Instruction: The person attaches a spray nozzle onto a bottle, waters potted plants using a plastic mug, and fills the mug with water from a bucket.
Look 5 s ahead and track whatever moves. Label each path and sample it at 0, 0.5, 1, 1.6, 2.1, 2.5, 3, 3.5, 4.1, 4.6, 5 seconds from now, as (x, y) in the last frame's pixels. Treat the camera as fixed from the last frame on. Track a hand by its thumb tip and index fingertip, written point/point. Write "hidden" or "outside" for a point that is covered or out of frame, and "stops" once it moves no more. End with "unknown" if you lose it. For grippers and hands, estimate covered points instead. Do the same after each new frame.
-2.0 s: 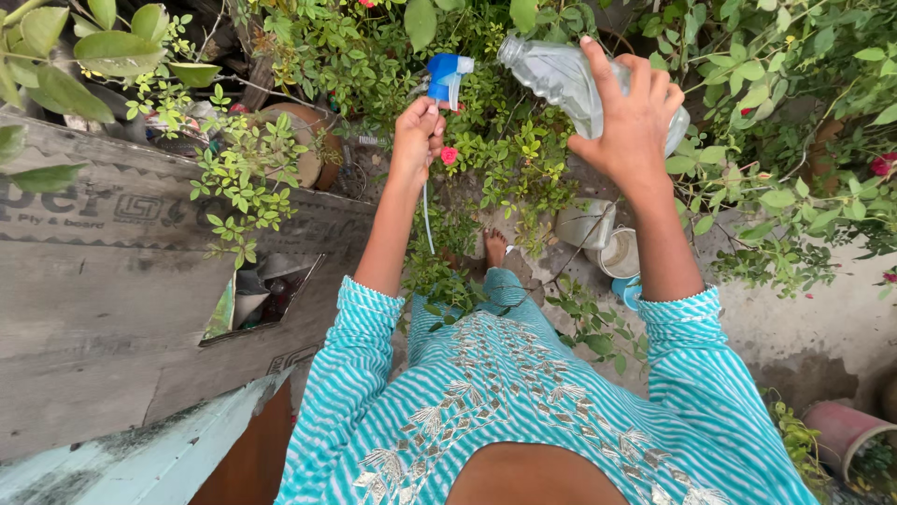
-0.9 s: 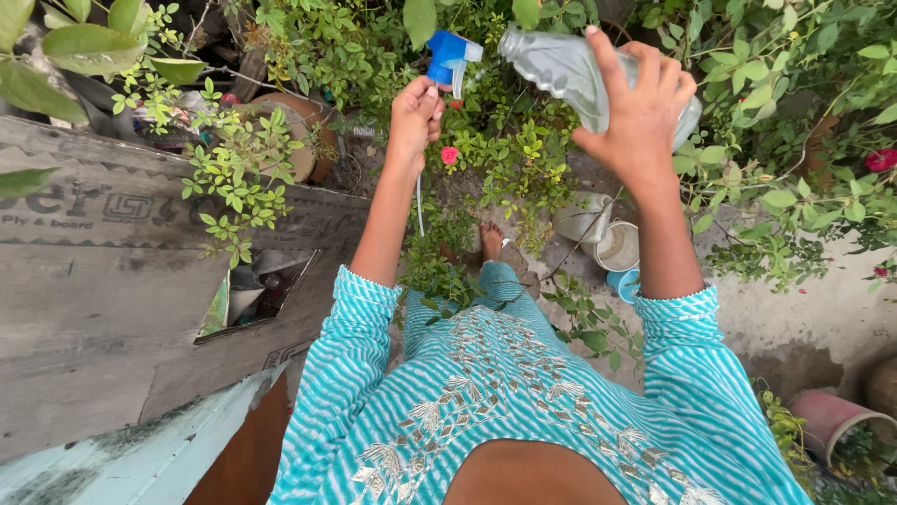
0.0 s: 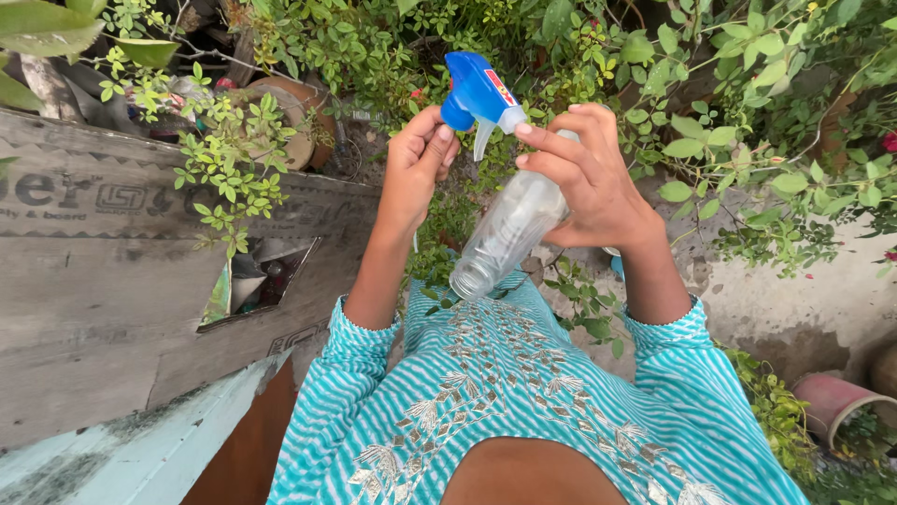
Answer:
blue spray nozzle with dip tube: (476, 93) (485, 100) (515, 136) (520, 146) (519, 145) (489, 130) (416, 68) (433, 63) (434, 55) (438, 48) (439, 35)
clear plastic bottle with blue label: (519, 217) (527, 214) (539, 248) (544, 278) (541, 267) (513, 220) (579, 100) (585, 84) (586, 68) (587, 68) (589, 60)
left hand: (449, 125)/(463, 125) (458, 139)/(473, 140) (486, 169)/(505, 169) (486, 183)/(502, 181) (464, 166)/(497, 174) (459, 129)/(490, 116) (425, 78)/(402, 62) (446, 74)/(415, 58) (445, 61)/(416, 49) (453, 60)/(417, 36) (456, 65)/(414, 22)
right hand: (522, 217)/(525, 160) (533, 215)/(545, 155) (522, 242)/(535, 175) (526, 255)/(549, 197) (526, 255)/(542, 191) (509, 250)/(514, 155) (576, 150)/(601, 63) (591, 124)/(593, 47) (590, 115)/(601, 31) (593, 113)/(599, 30) (588, 112)/(604, 17)

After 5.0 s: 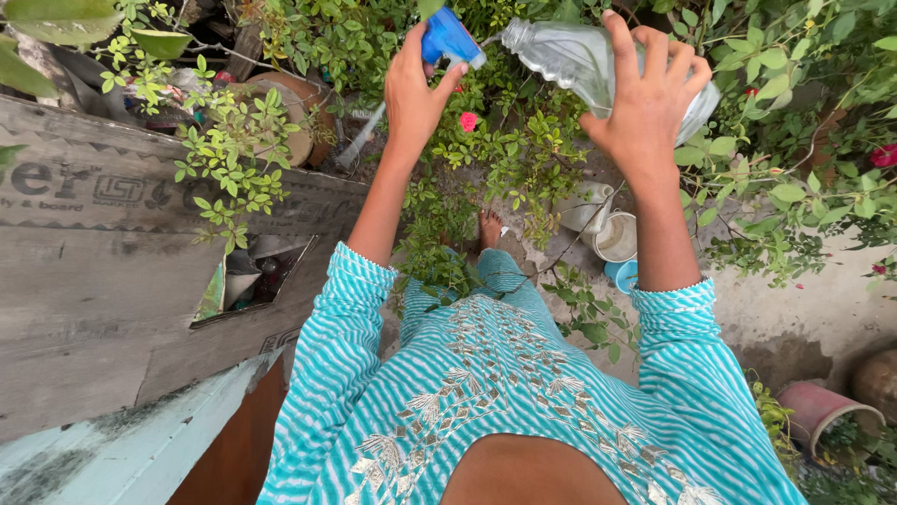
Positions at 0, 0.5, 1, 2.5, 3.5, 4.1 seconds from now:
blue spray nozzle with dip tube: (448, 36) (456, 48) (450, 41) (320, 124) (338, 128) (457, 118)
clear plastic bottle with blue label: (597, 67) (598, 68) (596, 61) (623, 85) (659, 120) (792, 232)
left hand: (464, 67)/(424, 23) (458, 68)/(443, 29) (450, 63)/(428, 33) (304, 143)/(317, 141) (348, 156)/(334, 141) (455, 140)/(453, 128)
right hand: (594, 118)/(615, 26) (598, 115)/(610, 30) (594, 115)/(615, 21) (611, 140)/(645, 51) (617, 155)/(698, 82) (817, 244)/(877, 192)

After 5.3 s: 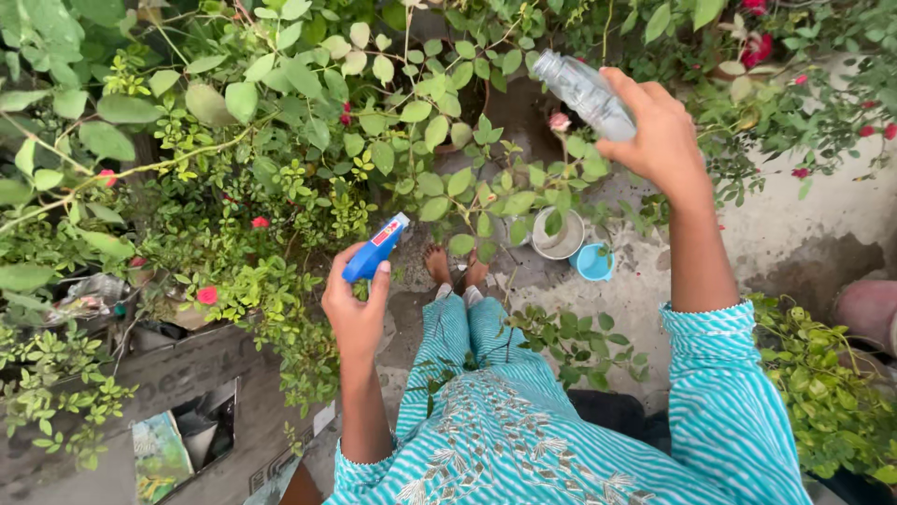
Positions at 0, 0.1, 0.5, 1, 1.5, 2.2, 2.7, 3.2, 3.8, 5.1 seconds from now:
blue spray nozzle with dip tube: (376, 248) (375, 241) (370, 217) (369, 206) (365, 203) (363, 197) (403, 213) (551, 381) (728, 338) (723, 203)
clear plastic bottle with blue label: (600, 107) (594, 98) (582, 75) (583, 68) (581, 52) (582, 47) hidden hidden outside (827, 158)
left hand: (385, 264)/(364, 247) (382, 257)/(363, 240) (378, 232)/(357, 217) (377, 221)/(355, 205) (373, 218)/(353, 204) (371, 215)/(352, 198) (410, 231)/(392, 214) (569, 397)/(536, 377) (726, 352)/(719, 328) (730, 220)/(712, 204)
right hand: (602, 147)/(607, 69) (597, 141)/(600, 61) (570, 117)/(584, 39) (574, 106)/(581, 25) (571, 95)/(581, 17) (571, 79)/(593, 34) unknown

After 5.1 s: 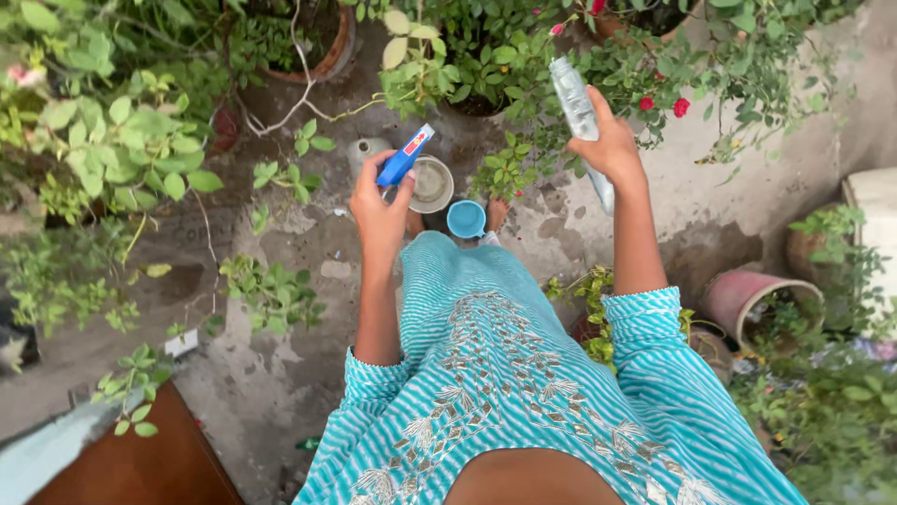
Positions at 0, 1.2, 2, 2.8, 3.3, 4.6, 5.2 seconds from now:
blue spray nozzle with dip tube: (404, 157) (397, 163) (442, 185) (604, 223) (697, 170) (725, 28) (711, 24)
clear plastic bottle with blue label: (586, 129) (591, 95) (626, 98) (727, 237) (815, 174) (815, 42) (848, 13)
left hand: (410, 176)/(392, 157) (407, 179)/(387, 163) (451, 201)/(430, 187) (605, 239)/(595, 219) (699, 186)/(685, 167) (728, 47)/(711, 27) (716, 43)/(697, 27)
right hand: (571, 149)/(593, 86) (581, 115)/(600, 51) (616, 101)/(657, 45) (710, 234)/(751, 205) (807, 162)/(835, 134) outside/(799, 15) outside

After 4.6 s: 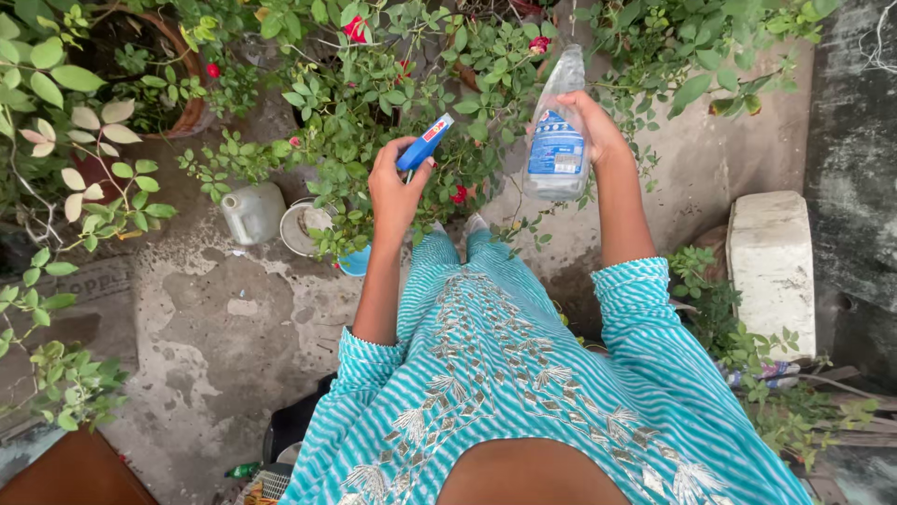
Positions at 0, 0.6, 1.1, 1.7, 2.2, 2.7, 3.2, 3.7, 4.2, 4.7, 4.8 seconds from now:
blue spray nozzle with dip tube: (423, 144) (411, 141) (397, 142) (312, 136) (151, 207) (307, 253) (284, 338) (181, 458) (98, 481) outside outside
clear plastic bottle with blue label: (559, 132) (567, 114) (571, 107) (504, 175) (497, 232) (462, 265) (377, 344) (289, 432) (196, 467) (82, 500) (69, 498)
left hand: (428, 162)/(412, 143) (418, 159)/(400, 143) (406, 159)/(388, 144) (321, 152)/(325, 143) (167, 222)/(173, 195) (324, 267)/(316, 248) (307, 344)/(297, 332) (195, 470)/(197, 443) (115, 486)/(110, 466) outside outside
right hand: (564, 97)/(546, 104) (576, 71)/(544, 87) (583, 61)/(545, 73) (506, 144)/(489, 138) (482, 251)/(470, 205) (459, 284)/(435, 245) (371, 364)/(342, 329) (276, 444)/(249, 417) (160, 478)/(157, 457) outside/(42, 479) outside/(29, 479)

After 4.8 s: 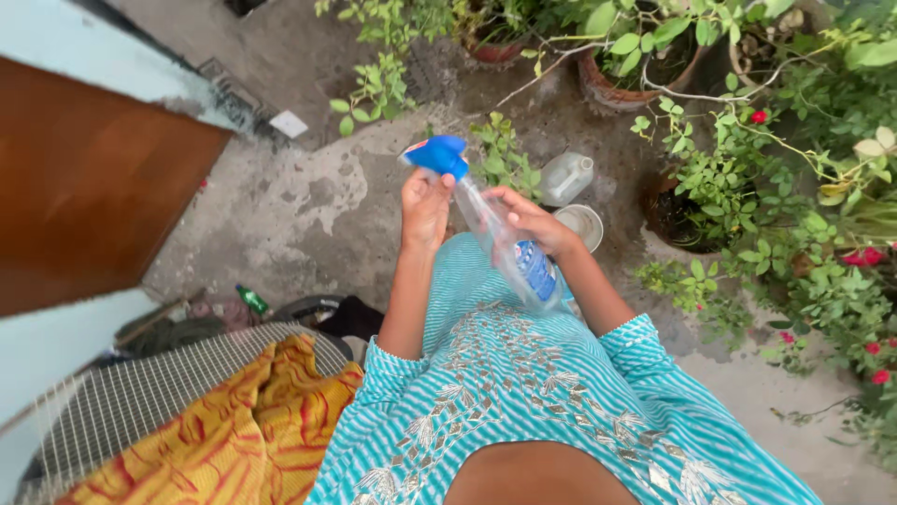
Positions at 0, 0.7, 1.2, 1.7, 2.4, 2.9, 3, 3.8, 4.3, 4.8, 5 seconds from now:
blue spray nozzle with dip tube: (439, 154) (513, 127) (650, 253) (715, 298) (751, 344) (700, 305) (693, 303) (625, 253) (608, 211) (628, 245) (647, 198)
clear plastic bottle with blue label: (516, 250) (520, 225) (557, 348) (608, 372) (628, 370) (642, 383) (627, 382) (555, 336) (560, 296) (598, 271) (630, 236)
left hand: (448, 177)/(442, 152) (522, 165)/(551, 121) (639, 298)/(667, 269) (702, 347)/(746, 324) (766, 357)/(789, 352) (698, 341)/(715, 314) (697, 346)/(712, 320) (627, 273)/(635, 271) (613, 224)/(616, 227) (583, 239)/(577, 239) (567, 241)/(565, 242)
right hand: (510, 219)/(483, 197) (499, 240)/(536, 203) (579, 350)/(609, 322) (634, 377)/(671, 356) (666, 384)/(689, 365) (646, 380)/(696, 381) (636, 382)/(680, 375) (578, 319)/(600, 301) (571, 307)/(562, 294) (598, 264)/(614, 276) (623, 254)/(637, 268)

